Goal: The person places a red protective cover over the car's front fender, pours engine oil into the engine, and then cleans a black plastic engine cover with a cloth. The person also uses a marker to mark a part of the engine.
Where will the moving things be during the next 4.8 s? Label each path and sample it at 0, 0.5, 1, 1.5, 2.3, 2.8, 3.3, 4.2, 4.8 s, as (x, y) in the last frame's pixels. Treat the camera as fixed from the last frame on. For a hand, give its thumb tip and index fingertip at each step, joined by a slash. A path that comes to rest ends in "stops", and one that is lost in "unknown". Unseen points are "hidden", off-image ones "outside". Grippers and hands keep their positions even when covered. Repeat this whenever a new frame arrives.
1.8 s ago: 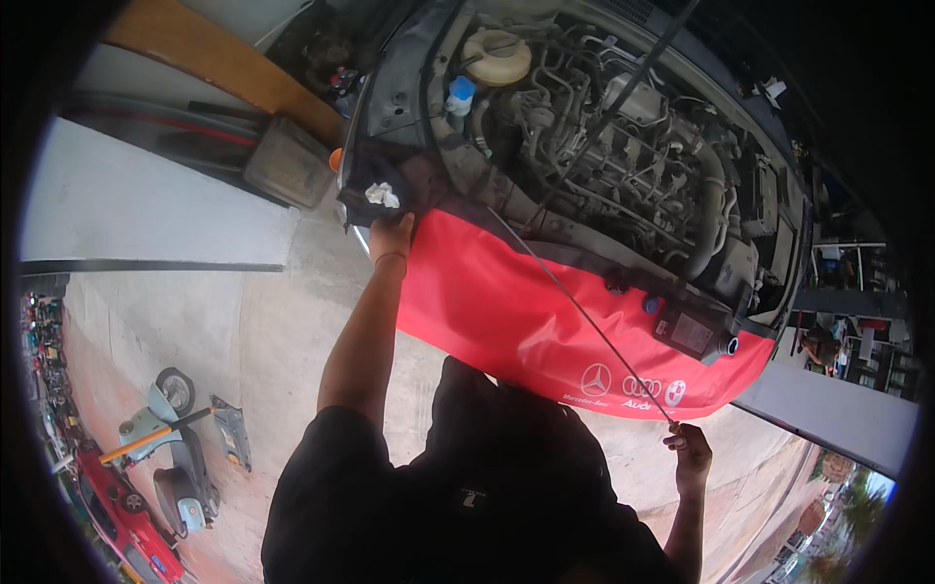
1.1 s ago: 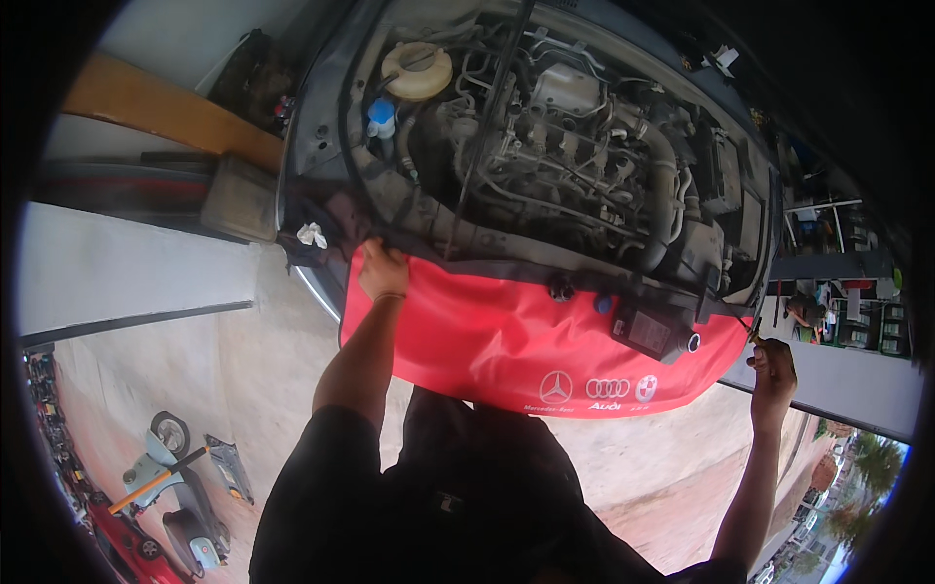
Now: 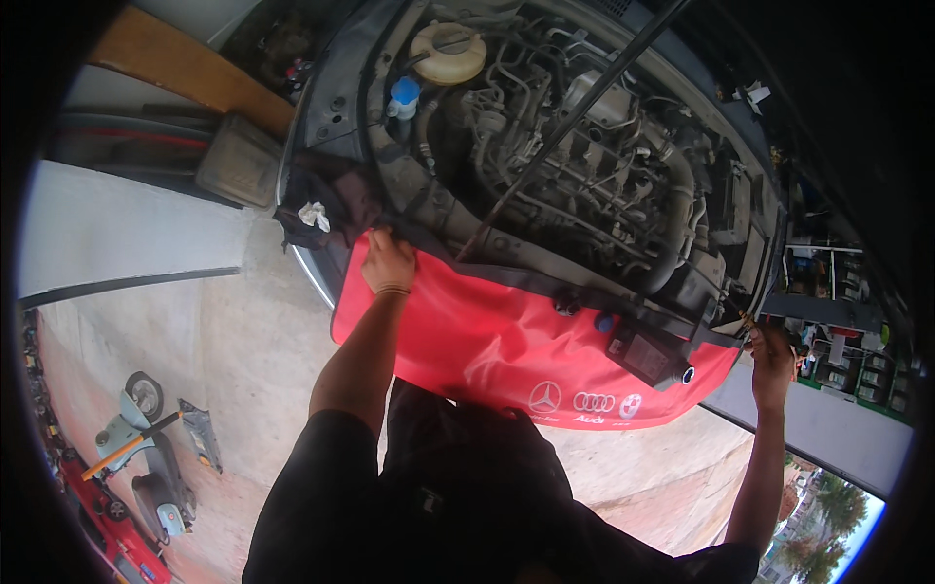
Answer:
oil dipstick with yellow handle: (720, 293) (669, 173) (608, 131) (543, 164) (543, 163) (630, 138) (773, 250) (556, 288) (543, 320)
left hand: (400, 239)/(388, 228) (395, 241)/(385, 228) (404, 247)/(392, 231) (406, 253)/(393, 235) (404, 250)/(392, 234) (401, 245)/(391, 231) (401, 250)/(398, 238) (378, 313)/(400, 307) (308, 281)/(360, 265)
right hand: (756, 333)/(754, 333) (781, 208)/(770, 197) (639, 118)/(644, 120) (544, 160)/(551, 159) (538, 158)/(549, 156) (696, 97)/(705, 101) (900, 377)/(893, 367) (721, 334)/(718, 323) (794, 515)/(791, 494)

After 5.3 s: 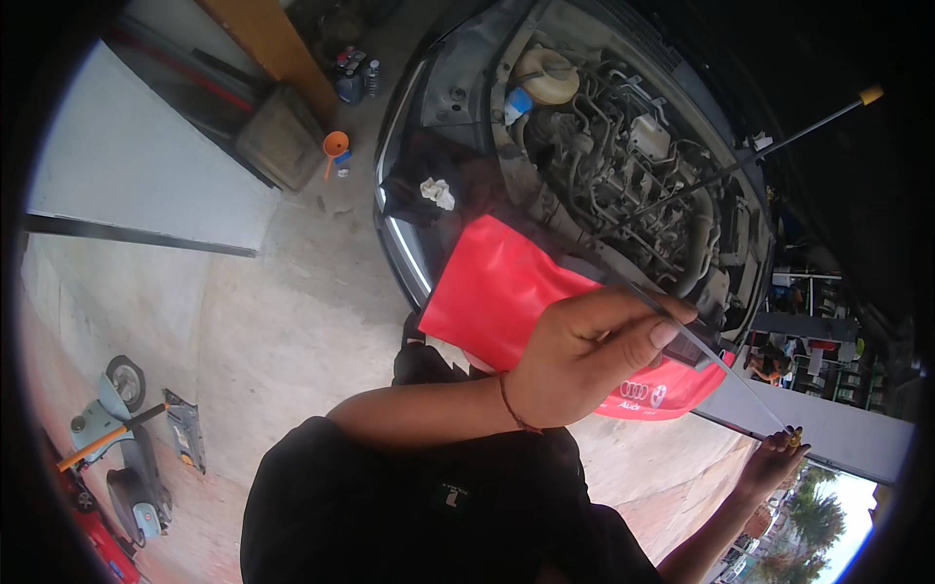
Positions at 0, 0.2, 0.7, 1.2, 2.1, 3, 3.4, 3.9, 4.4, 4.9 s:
oil dipstick with yellow handle: (687, 336) (688, 346) (673, 354) (633, 324) (527, 291) (516, 284) (524, 286) (582, 354) (732, 351) (726, 299)
dark wiping cloth: (443, 182) (443, 182) (443, 182) (443, 182) (443, 182) (454, 172) (453, 174) (450, 170) stops
left hand: (664, 337)/(682, 316) (663, 345)/(684, 325) (672, 358)/(691, 350) (602, 273)/(598, 283) (448, 193)/(442, 192) (447, 182)/(428, 176) (444, 182)/(428, 175) (445, 182)/(431, 178) (458, 183)/(437, 182) (450, 199)/(439, 190)
right hand: (802, 445)/(797, 431) (802, 449)/(804, 429) (795, 455)/(808, 434) (725, 431)/(714, 416) (581, 370)/(568, 370) (567, 357)/(553, 358) (570, 356)/(555, 357) (662, 437)/(655, 430) (756, 411)/(757, 400) (755, 341)/(752, 333)

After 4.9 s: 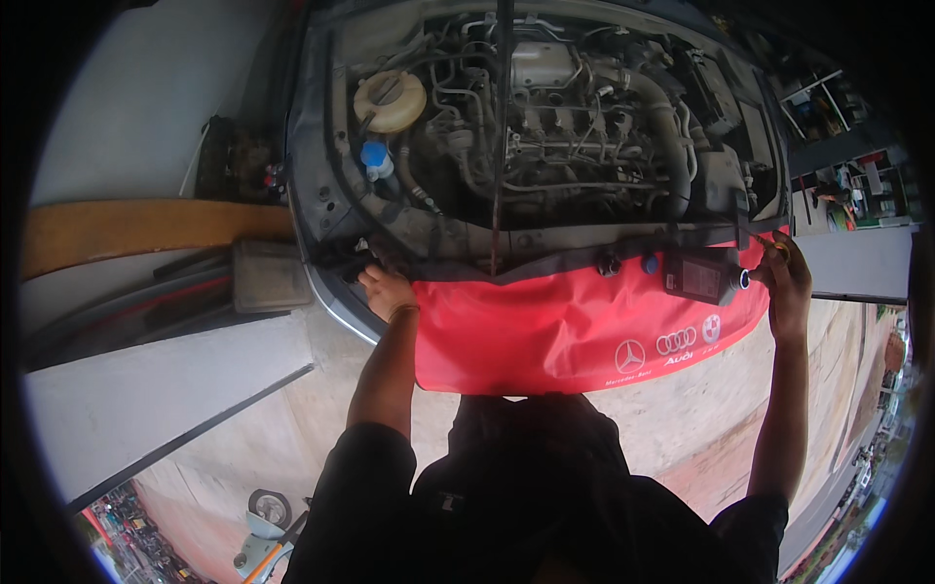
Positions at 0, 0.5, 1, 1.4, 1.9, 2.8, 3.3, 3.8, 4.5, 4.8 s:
oil dipstick with yellow handle: (716, 209) (708, 204) (713, 203) (604, 88) (529, 130) (528, 147) (635, 87) (810, 277) (494, 311) (433, 300)
dark wiping cloth: (358, 257) (355, 259) (356, 259) (359, 260) (362, 258) (361, 259) (365, 257) (366, 277) stops
left hand: (391, 271)/(375, 272) (395, 272)/(377, 273) (394, 272)/(378, 272) (390, 270)/(375, 271) (396, 277)/(378, 270) (396, 279)/(381, 273) (397, 270)/(383, 265) (427, 327)/(424, 317) (382, 308)/(412, 287) (365, 290)/(384, 290)
right hand: (775, 249)/(771, 234) (769, 238)/(766, 225) (770, 239)/(767, 224) (688, 34)/(686, 40) (532, 126)/(534, 121) (526, 145)/(537, 138) (768, 39)/(767, 40) unknown

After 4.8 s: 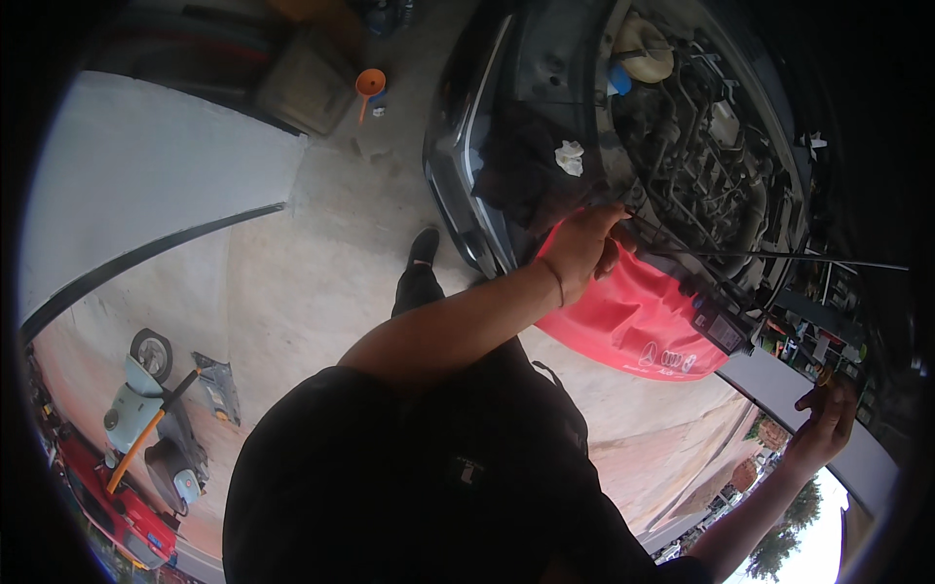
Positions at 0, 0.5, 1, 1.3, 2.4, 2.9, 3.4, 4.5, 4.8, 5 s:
oil dipstick with yellow handle: (728, 288) (719, 292) (714, 336) (714, 350) (692, 388) (683, 358) (673, 335) (546, 269) (558, 284) (571, 272)
dark wiping cloth: (529, 171) (529, 171) (529, 171) (529, 171) (529, 171) (529, 171) (529, 171) (519, 157) (510, 152) (502, 136)
left hand: (618, 210)/(630, 222) (604, 203)/(618, 217) (739, 360)/(744, 350) (743, 396)/(753, 380) (730, 434)/(754, 416) (732, 390)/(732, 385) (713, 346)/(709, 343) (525, 172)/(498, 166) (514, 163)/(486, 154) (506, 164)/(486, 159)
right hand: (836, 392)/(837, 374) (824, 427)/(819, 414) (800, 500)/(805, 483) (802, 495)/(804, 479) (791, 509)/(807, 496) (761, 497)/(767, 476) (747, 471)/(747, 457) (583, 351)/(567, 347) (593, 358)/(580, 357) (590, 334)/(579, 328)

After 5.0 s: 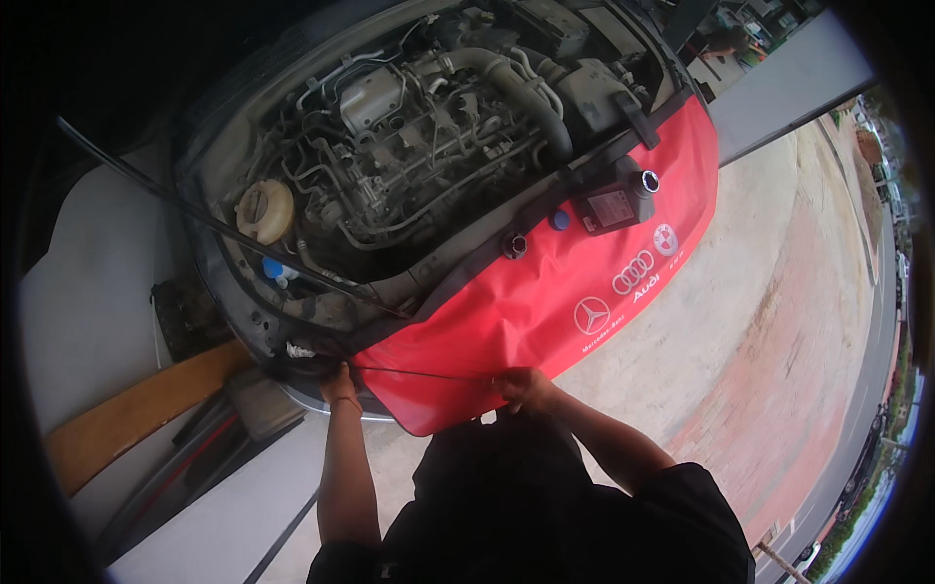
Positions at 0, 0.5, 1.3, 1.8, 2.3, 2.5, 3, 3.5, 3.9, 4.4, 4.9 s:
oil dipstick with yellow handle: (427, 374) (443, 357) (589, 354) (653, 108) (499, 61) (489, 69) (486, 82) (484, 87) (429, 84) (388, 182) (396, 181)
left hand: (336, 363)/(333, 369) (345, 356)/(339, 364) (374, 388)/(379, 393) (423, 341)/(426, 344) (404, 365)/(412, 367) (405, 367)/(413, 368) (405, 365)/(414, 367) (407, 362)/(414, 364) (406, 358)/(415, 362) (409, 357)/(421, 358) (417, 352)/(430, 358)
right hand: (500, 385)/(498, 384) (543, 346)/(543, 352) (778, 317)/(775, 314) (798, 79)/(786, 80) outside outside outside/(589, 9) outside outside (392, 178)/(392, 170) (397, 183)/(395, 175)

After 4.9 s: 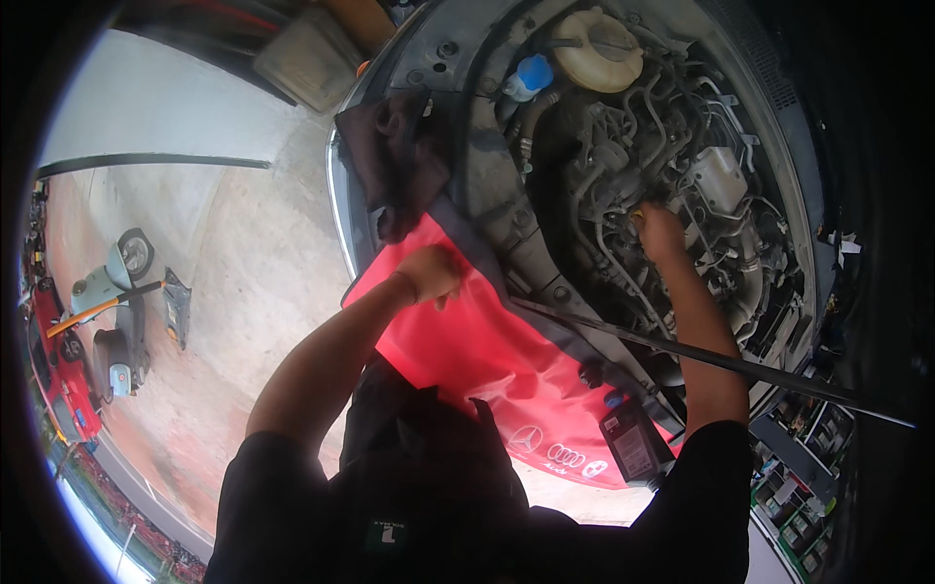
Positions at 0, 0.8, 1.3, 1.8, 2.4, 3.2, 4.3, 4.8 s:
oil dipstick with yellow handle: (637, 215) (811, 329) (754, 463) (742, 560) (648, 256) (670, 333) (683, 403) (677, 381)
left hand: (453, 282)/(447, 296) (459, 283)/(458, 294) (588, 496)/(602, 483) (494, 407)/(603, 369) (412, 162)/(447, 174) (270, 306)/(357, 347) (361, 431)/(456, 434) (415, 365)/(453, 388)

